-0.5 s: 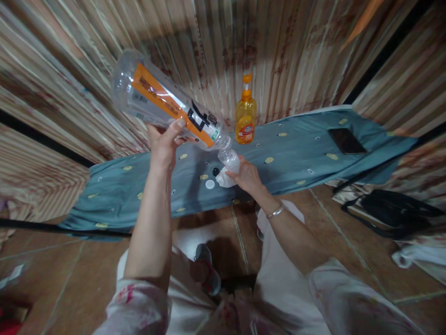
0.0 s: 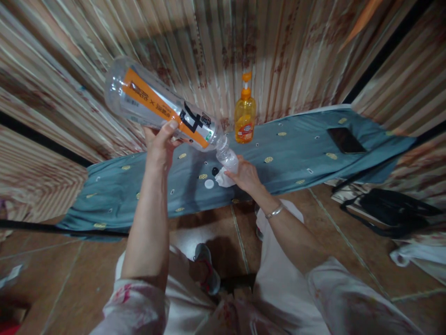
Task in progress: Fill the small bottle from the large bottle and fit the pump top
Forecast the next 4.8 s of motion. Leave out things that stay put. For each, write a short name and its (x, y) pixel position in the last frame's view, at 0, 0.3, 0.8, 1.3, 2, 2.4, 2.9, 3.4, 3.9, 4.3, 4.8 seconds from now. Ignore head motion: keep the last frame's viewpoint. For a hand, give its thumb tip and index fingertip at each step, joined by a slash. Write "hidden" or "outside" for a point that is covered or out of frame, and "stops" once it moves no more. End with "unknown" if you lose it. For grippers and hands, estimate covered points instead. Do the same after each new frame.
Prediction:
large clear bottle with orange label: (159, 105) (157, 106) (156, 107) (157, 103) (160, 95) (163, 92) (165, 91) (165, 91) (179, 132) (185, 149) (186, 152)
left hand: (177, 121)/(159, 103) (176, 122)/(153, 101) (175, 123)/(149, 99) (178, 120)/(148, 98) (181, 117)/(154, 99) (187, 115)/(158, 90) (190, 115)/(157, 86) (186, 113)/(153, 90) unknown

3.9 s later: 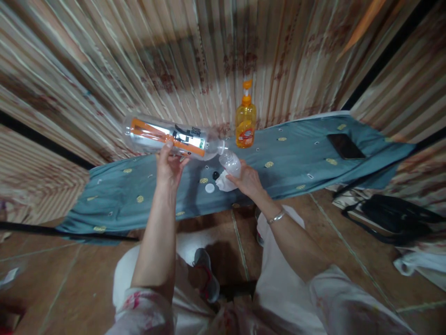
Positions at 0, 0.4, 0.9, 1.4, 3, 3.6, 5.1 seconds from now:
large clear bottle with orange label: (182, 136) (187, 153) (188, 156) (176, 162) (168, 162) stops
small bottle with pink label: (231, 164) (232, 163) (236, 164) (239, 164) (246, 158) (211, 165) (206, 168)
crumpled white tissue: (225, 183) (225, 183) (225, 183) (225, 183) (225, 183) (225, 183) (243, 163)
right hand: (228, 176)/(236, 163) (228, 175)/(237, 163) (232, 176)/(239, 164) (233, 175)/(243, 165) (238, 162)/(246, 159) (216, 169)/(226, 151) (244, 160)/(243, 160)

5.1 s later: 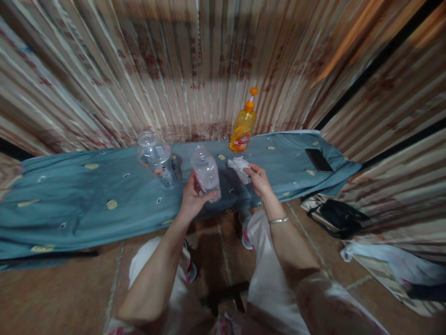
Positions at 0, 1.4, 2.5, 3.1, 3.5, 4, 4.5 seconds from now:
small bottle with pink label: (206, 172) (224, 178) (212, 178) (225, 178) (201, 166) (191, 166) (197, 165)
crumpled white tissue: (240, 168) (227, 163) (221, 161) (228, 164) (228, 177) (223, 179) (232, 184)
left hand: (218, 192)/(202, 173) (221, 192)/(215, 171) (220, 188)/(209, 170) (220, 192)/(215, 171) (210, 182)/(194, 163) (203, 179)/(185, 164) (208, 178)/(192, 164)
right hand: (241, 167)/(239, 166) (231, 159)/(227, 159) (223, 186)/(213, 175) (228, 158)/(224, 159) (232, 175)/(233, 174) (228, 184)/(226, 173) (213, 184)/(210, 172)

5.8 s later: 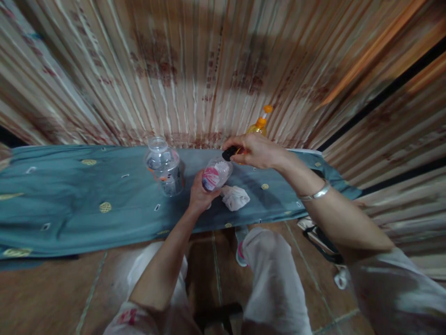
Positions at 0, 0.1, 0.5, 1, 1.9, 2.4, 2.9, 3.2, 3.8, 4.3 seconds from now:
black pump top: (230, 153) (230, 153) (227, 155) (220, 158) (218, 158) (218, 158) (217, 157) (216, 158) (217, 157) (216, 154)
right hand: (233, 158)/(221, 154) (234, 159)/(222, 154) (230, 161)/(219, 157) (225, 163)/(217, 162) (221, 165)/(216, 161) (220, 168)/(212, 157) (217, 165)/(209, 152) (216, 167)/(209, 151) (216, 165)/(210, 153) (211, 161)/(216, 155)

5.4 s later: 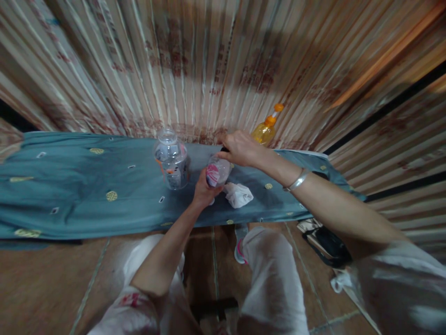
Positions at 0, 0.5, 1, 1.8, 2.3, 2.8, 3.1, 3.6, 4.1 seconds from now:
small bottle with pink label: hidden (217, 170) (216, 170) (235, 162) (257, 160) stops
black pump top: (224, 149) (224, 148) (222, 149) (244, 140) (266, 144) (270, 142) (269, 141) (273, 142) (273, 142)
right hand: (217, 154)/(220, 147) (217, 153)/(220, 145) (211, 169)/(221, 146) (234, 164)/(239, 145) (259, 163)/(261, 147) (261, 162)/(262, 147) (261, 160)/(264, 146) (264, 167)/(271, 152) (214, 200)/(213, 186)

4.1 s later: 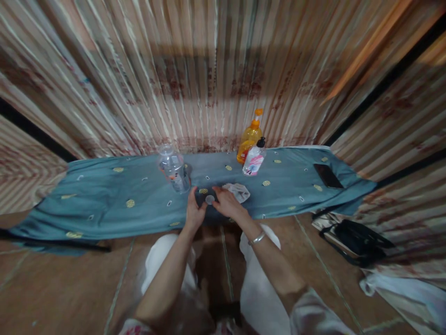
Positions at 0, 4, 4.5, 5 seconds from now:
large clear bottle with orange label: (174, 168) (187, 168) (187, 167) (196, 170)
white bottle cap: (210, 199) (191, 152) (198, 152) (214, 158)
left hand: (204, 202)/(197, 186) (202, 176)/(185, 158) (201, 177)/(183, 158) (209, 179)/(192, 161)
right hand: (214, 200)/(212, 188) (191, 159)/(194, 150) (208, 164)/(209, 152) (233, 192)/(231, 185)

